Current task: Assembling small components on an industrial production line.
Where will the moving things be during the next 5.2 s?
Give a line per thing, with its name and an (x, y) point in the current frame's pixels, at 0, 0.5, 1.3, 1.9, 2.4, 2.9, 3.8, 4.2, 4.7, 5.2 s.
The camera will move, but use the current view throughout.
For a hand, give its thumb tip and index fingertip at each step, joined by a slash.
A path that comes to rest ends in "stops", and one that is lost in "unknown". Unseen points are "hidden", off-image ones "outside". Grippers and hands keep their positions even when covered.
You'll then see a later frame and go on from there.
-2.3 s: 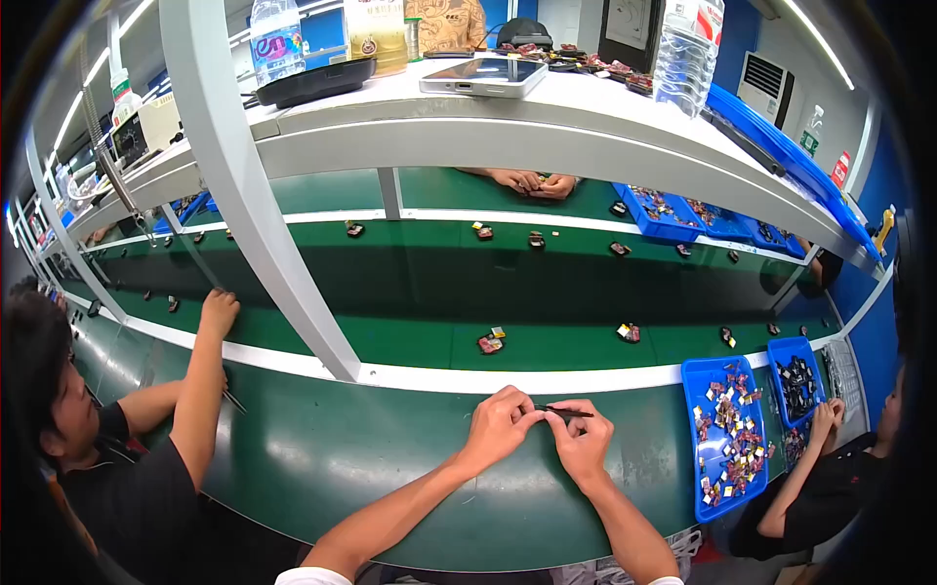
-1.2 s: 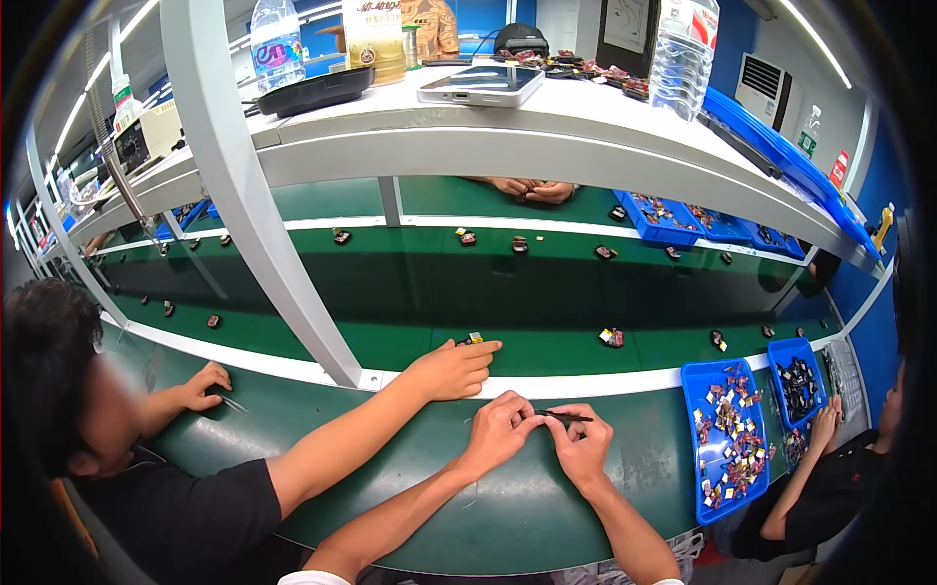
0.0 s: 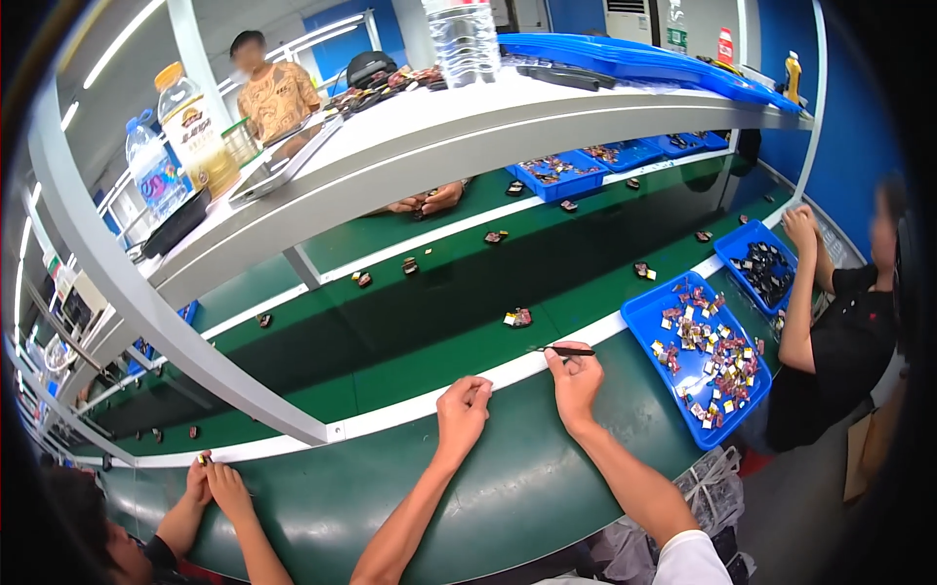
black tweezers: (565, 351) (578, 344) (565, 349) (513, 406) stops
small black module with circuit board and battery: (517, 317) (517, 317) (500, 334) (449, 420) stops
left hand: (486, 385)/(488, 384) (498, 313)/(496, 328) (483, 327)/(478, 336) (466, 409)/(467, 408) (468, 410)/(470, 408) (471, 412)/(472, 408) (469, 414)/(478, 409) stops
right hand: (549, 352)/(557, 347) (562, 343)/(570, 339) (548, 350)/(555, 346) (498, 416)/(501, 410) stops

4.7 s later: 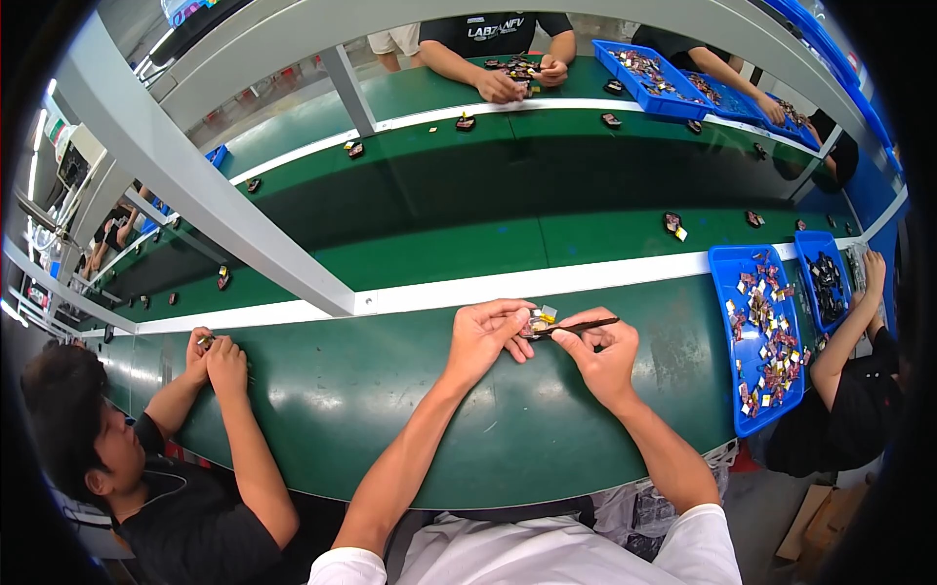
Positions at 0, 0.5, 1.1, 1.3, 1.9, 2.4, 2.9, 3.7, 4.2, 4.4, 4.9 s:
black tweezers: (580, 326) (580, 323) (574, 333) (573, 335) (570, 346) (564, 342) (597, 300) (574, 308) (570, 314) stops
small black module with circuit board and battery: (539, 322) (540, 324) (539, 324) (540, 324) (539, 327) (542, 328) (510, 253) (432, 235) stops
small black module with circuit board and battery: (674, 225) (674, 225) (674, 225) (674, 225) (674, 225) (674, 225) (674, 225) (674, 225) (674, 225) (583, 235) (563, 239)
left hand: (525, 311)/(535, 308) (526, 315)/(536, 311) (525, 313)/(535, 311) (526, 314)/(535, 311) (535, 325)/(537, 314) (534, 324)/(539, 315) (509, 248)/(504, 246) (448, 214)/(421, 207) (585, 206)/(584, 205) (591, 222)/(587, 213) (560, 236)/(550, 237)
right hand: (558, 332)/(564, 324) (557, 330)/(566, 321) (554, 337)/(562, 328) (555, 338)/(560, 330) (549, 344)/(553, 341) (550, 347)/(552, 343) (581, 304)/(589, 298) (559, 312)/(569, 306) (557, 316)/(567, 309) stops

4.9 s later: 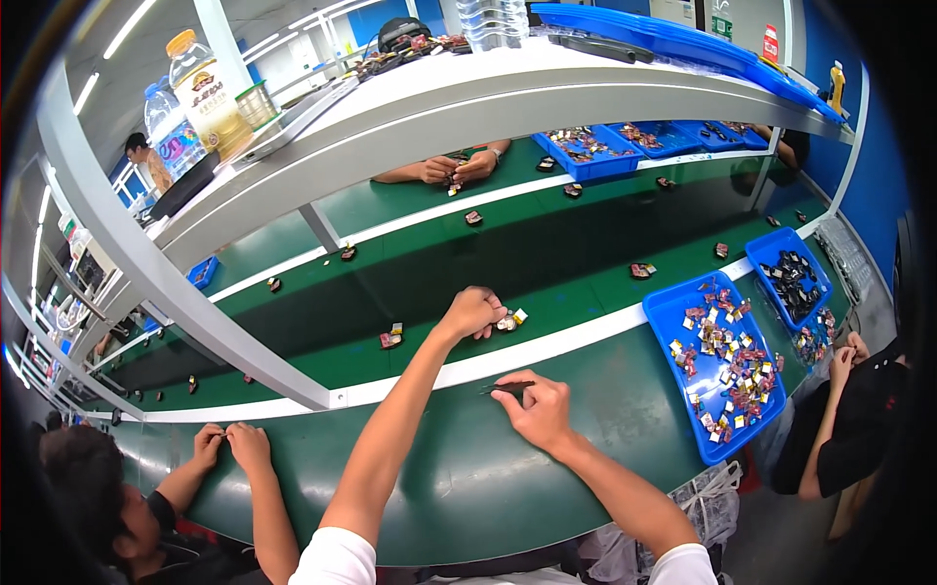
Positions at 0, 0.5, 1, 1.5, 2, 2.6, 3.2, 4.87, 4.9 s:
black tweezers: (509, 386) (532, 370) (549, 360) (548, 358) (541, 369) (535, 379) (537, 375) (530, 394) (530, 394)
small black module with circuit board and battery: (508, 320) (422, 388) (385, 386) (345, 381) (401, 387) (402, 384) (403, 385) (411, 374) (411, 374)
left hand: (505, 318)/(497, 321) (464, 366)/(468, 363) (483, 369)/(484, 366) (454, 359)/(459, 356) (488, 384)/(489, 379) (492, 386)/(493, 380) (492, 388)/(495, 380) (481, 383)/(493, 375) (480, 383)/(493, 375)
right hand: (497, 393)/(506, 385) (518, 373)/(524, 365) (536, 366)/(544, 355) (533, 363)/(541, 353) (525, 377)/(533, 366) (520, 390)/(528, 379) (521, 388)/(526, 378) (511, 396)/(519, 392) (510, 397)/(518, 393)

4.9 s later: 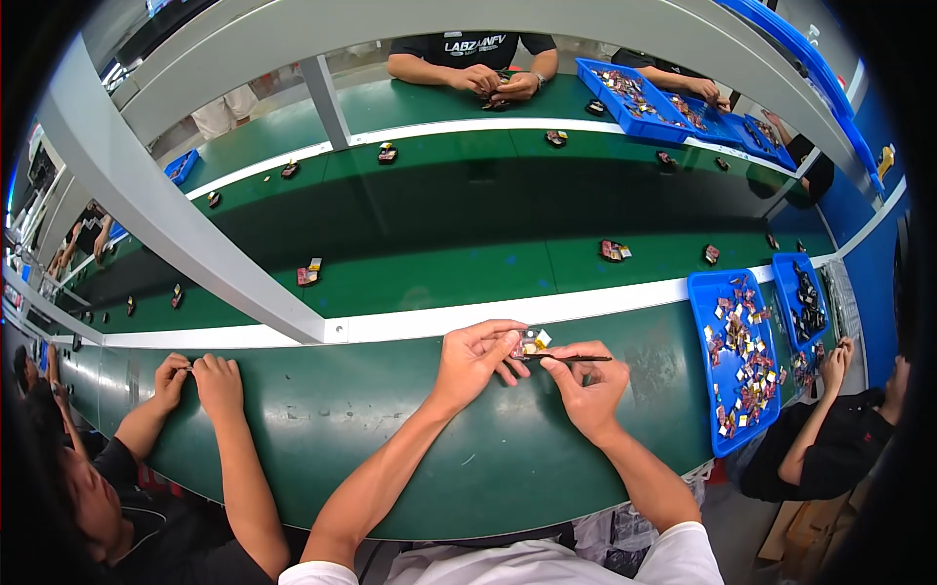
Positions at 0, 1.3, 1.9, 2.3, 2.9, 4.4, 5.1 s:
black tweezers: (571, 357) (567, 361) (555, 379) (549, 363) (559, 336) (613, 300) (598, 316)
small black module with circuit board and battery: (531, 342) (536, 345) (534, 353) (537, 348) (421, 264) (309, 279) (309, 279)
left hand: (515, 334)/(526, 326) (523, 345)/(528, 326) (519, 340)/(525, 331) (506, 327)/(508, 320) (394, 249)/(367, 245) (566, 301)/(559, 297) (592, 472)/(596, 461)
right hand: (548, 356)/(558, 353) (545, 362)/(554, 357) (538, 369)/(541, 375) (535, 357)/(539, 357) (547, 338)/(558, 333) (593, 302)/(605, 293) (588, 319)/(598, 305)

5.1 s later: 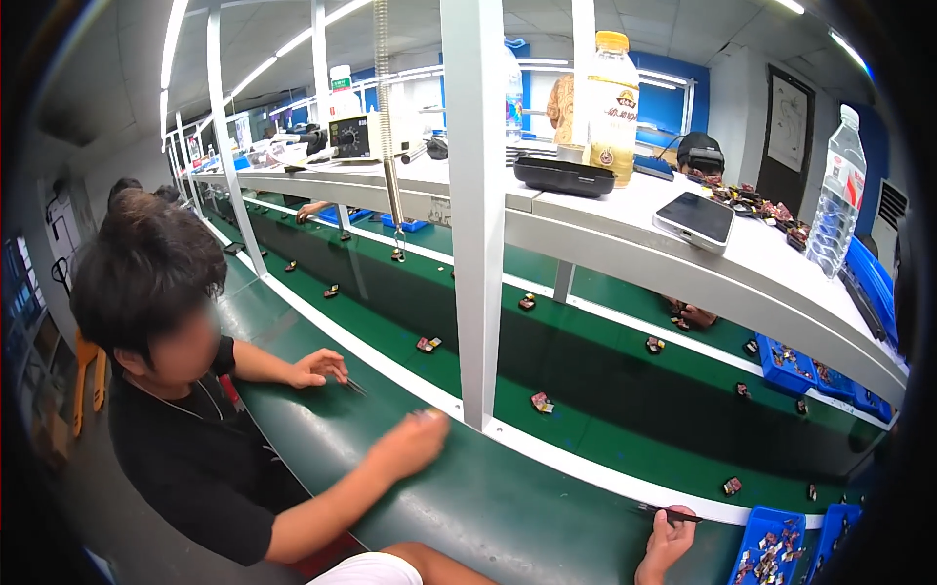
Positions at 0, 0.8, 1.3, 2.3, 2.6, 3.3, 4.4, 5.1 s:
black tweezers: (671, 513) (663, 515) (650, 528) (650, 533) (622, 524) (620, 527) (694, 505) (689, 503)
small black module with circuit board and battery: (732, 486) (732, 486) (732, 486) (732, 486) (732, 486) (732, 486) (732, 486) (640, 467)
left hand: outside outside outside outside outside outside (674, 454)/(678, 451) (636, 455)/(636, 451)
right hand: (662, 513)/(675, 506) (656, 514)/(669, 507) (636, 525)/(642, 522) (631, 530)/(634, 531) (614, 524)/(619, 522) (613, 526)/(618, 526) (682, 498)/(685, 497) (678, 498)/(682, 496)

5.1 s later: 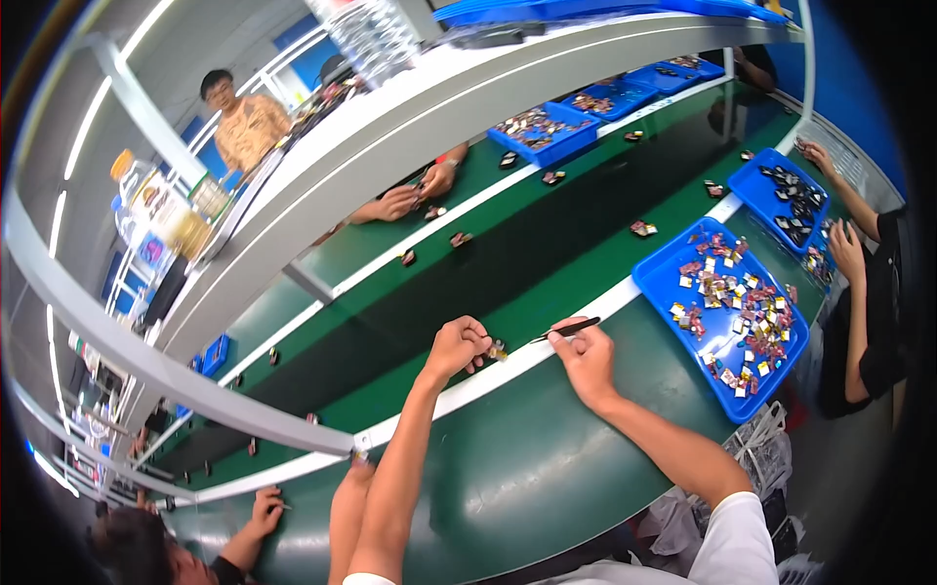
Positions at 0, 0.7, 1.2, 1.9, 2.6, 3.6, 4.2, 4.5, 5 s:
black tweezers: (568, 329) (544, 381) (543, 380) (544, 375) (548, 375) (547, 387) stops
small black module with circuit board and battery: (490, 351) (489, 406) (480, 401) (485, 400) (491, 402) (485, 407) stops
left hand: (487, 340)/(486, 336) (499, 397)/(501, 392) (497, 396)/(497, 391) (500, 398)/(498, 391) (502, 400)/(503, 391) (496, 398)/(505, 389) stops
right hand: (552, 336)/(555, 330) (530, 394)/(534, 381) (532, 390)/(537, 379) (531, 388)/(535, 377) (537, 389)/(538, 380) (530, 398)/(534, 390) stops

